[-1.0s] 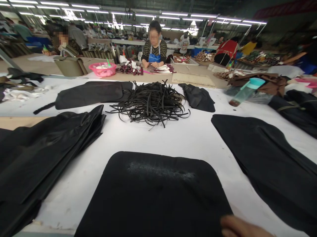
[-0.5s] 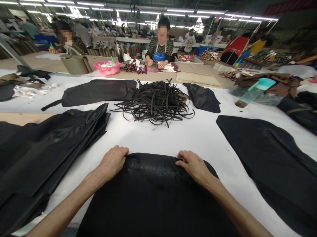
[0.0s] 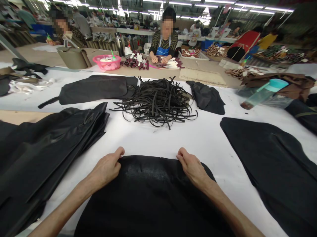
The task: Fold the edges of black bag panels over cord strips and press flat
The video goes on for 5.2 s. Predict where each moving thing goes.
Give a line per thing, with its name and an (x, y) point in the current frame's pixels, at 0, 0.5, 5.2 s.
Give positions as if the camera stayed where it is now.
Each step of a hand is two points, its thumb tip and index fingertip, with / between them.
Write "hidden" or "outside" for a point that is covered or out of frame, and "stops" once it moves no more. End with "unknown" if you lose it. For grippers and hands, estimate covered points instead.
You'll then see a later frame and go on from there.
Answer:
black bag panel with slit: (155, 199) (155, 186) (88, 195)
left hand: (114, 163)/(124, 156) (142, 151)/(137, 158) (116, 151)/(123, 162)
right hand: (179, 155)/(179, 159) (173, 151)/(173, 156) unknown

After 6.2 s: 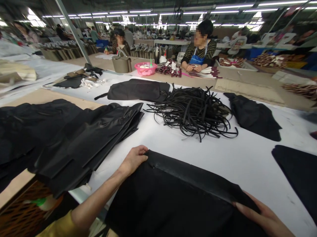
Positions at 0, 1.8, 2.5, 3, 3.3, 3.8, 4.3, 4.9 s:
black bag panel with slit: (178, 203) (180, 187) stops
curved black cord strip: hidden hidden (204, 157) (243, 154) (273, 152) (255, 165) stops
black cord strip: hidden hidden hidden hidden hidden hidden (147, 141) (183, 191)
black cord strip: hidden hidden hidden hidden hidden hidden (146, 149) (170, 185)
right hand: (237, 199)/(228, 184) (197, 141)/(190, 137) (208, 181)/(202, 184) (227, 154)/(222, 155) (227, 146)/(222, 135) (184, 157)/(176, 153) (177, 150)/(172, 146) (180, 182)/(176, 191)

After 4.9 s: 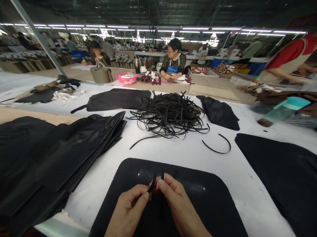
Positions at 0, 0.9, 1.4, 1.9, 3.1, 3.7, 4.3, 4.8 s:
black cord strip: (162, 188) (172, 194) (172, 195) (153, 206) (169, 185) stops
black cord strip: (152, 186) hidden hidden hidden (119, 161) (123, 159) (124, 160) (130, 166)
right hand: (159, 180)/(156, 190) (154, 234)/outside outside (188, 206)/(192, 220) (206, 191)/(211, 203) (211, 192)/(214, 201) (209, 192)/(214, 199) (196, 200)/(184, 187)

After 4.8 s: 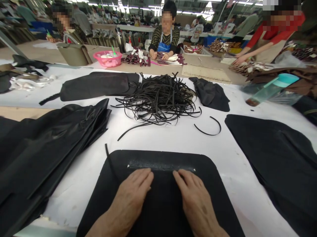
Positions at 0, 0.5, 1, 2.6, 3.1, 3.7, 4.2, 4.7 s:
black cord strip: (110, 163) (110, 163) hidden (172, 182) (162, 164) stops
left hand: (143, 183)/(151, 174) (142, 194)/(158, 180) (107, 188)/(125, 171) (132, 174)/(134, 181) (124, 161)/(125, 167) (125, 162)/(126, 166) (126, 161)/(125, 165) (127, 160)/(128, 162)
right hand: (188, 184)/(177, 173) (182, 188)/(170, 175) (201, 188)/(195, 179) unknown

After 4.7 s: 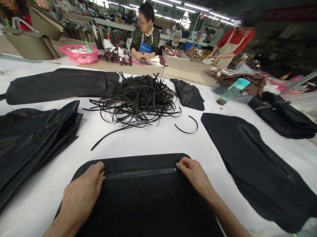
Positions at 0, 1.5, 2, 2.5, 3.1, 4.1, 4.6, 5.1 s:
black bag panel with slit: (141, 199) (141, 199) (141, 199) (141, 199) (141, 199) (140, 214) (136, 206) (139, 204)
left hand: (100, 172)/(103, 174) (140, 188)/(142, 172) (124, 190)/(124, 184) (78, 200)/(94, 180) (126, 212)/(145, 197) (130, 188)/(139, 178) (154, 180)/(159, 181) (144, 182)/(147, 187)

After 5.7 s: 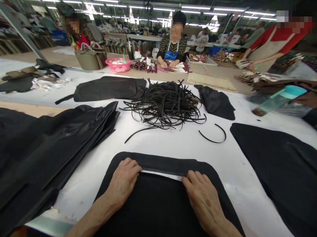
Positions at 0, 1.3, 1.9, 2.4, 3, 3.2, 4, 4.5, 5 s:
left hand: (136, 171)/(141, 174) (150, 184)/(159, 176) (128, 182)/(142, 176) (120, 181)/(137, 173) (130, 180)/(142, 171) (153, 188)/(161, 178) (146, 172)/(148, 173) (146, 168)/(150, 168) (144, 166)/(144, 171)
right hand: (189, 183)/(184, 187) (165, 182)/(160, 177) (196, 187)/(187, 181) (212, 192)/(200, 181) (198, 190)/(187, 178) (177, 190)/(165, 177) (162, 175)/(158, 175) (167, 170)/(166, 173) (178, 170)/(177, 174)

